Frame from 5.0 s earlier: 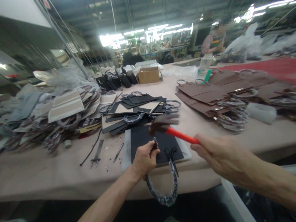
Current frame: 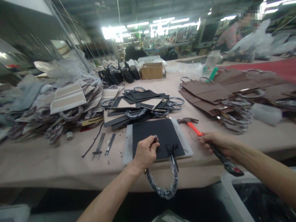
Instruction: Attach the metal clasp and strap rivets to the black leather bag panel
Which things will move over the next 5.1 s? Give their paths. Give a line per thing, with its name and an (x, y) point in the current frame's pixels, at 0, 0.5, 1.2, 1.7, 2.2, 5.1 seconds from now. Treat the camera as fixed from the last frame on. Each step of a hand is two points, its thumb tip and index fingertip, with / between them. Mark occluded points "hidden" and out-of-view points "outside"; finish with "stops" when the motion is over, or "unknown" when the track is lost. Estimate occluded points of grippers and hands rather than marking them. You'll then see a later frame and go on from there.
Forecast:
red-handled claw hammer: hidden (182, 137) (187, 133) (186, 134) (195, 128) (195, 128)
left hand: (156, 143)/(158, 144) (156, 144)/(158, 145) (156, 144)/(158, 146) (156, 144)/(158, 146) (159, 143)/(159, 143) (141, 90)/(137, 89)

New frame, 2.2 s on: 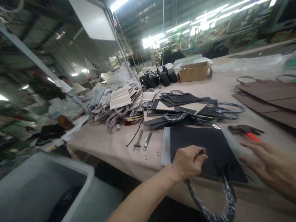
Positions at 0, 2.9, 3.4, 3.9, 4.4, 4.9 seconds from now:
black bag panel with metal clasp: (181, 98) (183, 100) (182, 103) (186, 105) (187, 134) (195, 144)
thin round hole punch: (203, 151) hidden hidden (157, 138) stops
left hand: (206, 157)/(207, 156) (181, 95)/(176, 94) (183, 96)/(176, 96) (185, 115)/(180, 112) (197, 156)/(193, 147) (187, 161)/(190, 151)

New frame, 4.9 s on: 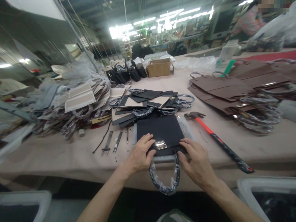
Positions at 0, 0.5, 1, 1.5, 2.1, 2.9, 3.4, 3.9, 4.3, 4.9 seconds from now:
two-pronged punch with white tape: (108, 143) (108, 143) (108, 143) (108, 143) (108, 140) (110, 131) (130, 137) (132, 141) (135, 143) (136, 145)
left hand: (153, 151)/(156, 141) (160, 150)/(161, 140) (137, 147)/(135, 138) (126, 139)/(127, 136) (118, 136)/(114, 139) (117, 131)/(116, 132) (137, 138)/(138, 135) (142, 142)/(143, 137) (144, 143)/(145, 138) (144, 145)/(146, 140)
right hand: (181, 150)/(179, 144) (167, 142)/(165, 140) (161, 153)/(159, 138) (161, 151)/(160, 137) (158, 149)/(159, 136) (160, 151)/(159, 137) (159, 150)/(159, 136) (159, 150)/(159, 136) (160, 150)/(159, 136) (162, 149)/(158, 137)

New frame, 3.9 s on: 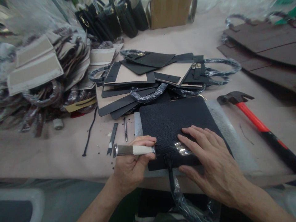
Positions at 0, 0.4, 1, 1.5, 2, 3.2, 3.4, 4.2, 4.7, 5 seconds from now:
two-pronged punch with white tape: (134, 150) (139, 153) (141, 156) (132, 150) (136, 150) (132, 152) (132, 151) (133, 147) (130, 146) (131, 145)
left hand: (151, 152)/(154, 145) (155, 154)/(157, 148) (156, 156)/(160, 151) (150, 154)/(151, 149) (155, 156)/(155, 149) (150, 155)/(151, 150) (151, 154)/(152, 149) (151, 152)/(152, 149) (149, 151)/(149, 148) (149, 150)/(149, 148)
right hand: (180, 162)/(178, 137) (181, 161)/(179, 137) (183, 159)/(178, 139) (179, 162)/(182, 166) (182, 160)/(181, 168) (182, 161)/(180, 167) (182, 159)/(180, 167) (181, 160)/(180, 164) (186, 159)/(165, 155) (179, 171)/(163, 164)

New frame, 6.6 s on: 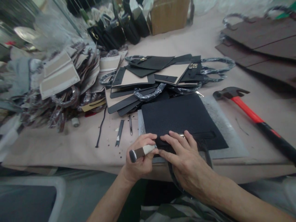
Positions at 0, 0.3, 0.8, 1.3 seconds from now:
two-pronged punch with white tape: (143, 151) (140, 151) (139, 156) (139, 151)
right hand: (171, 161)/(156, 152) (178, 154)/(164, 149) (159, 134)/(161, 133) (160, 133)/(161, 132)

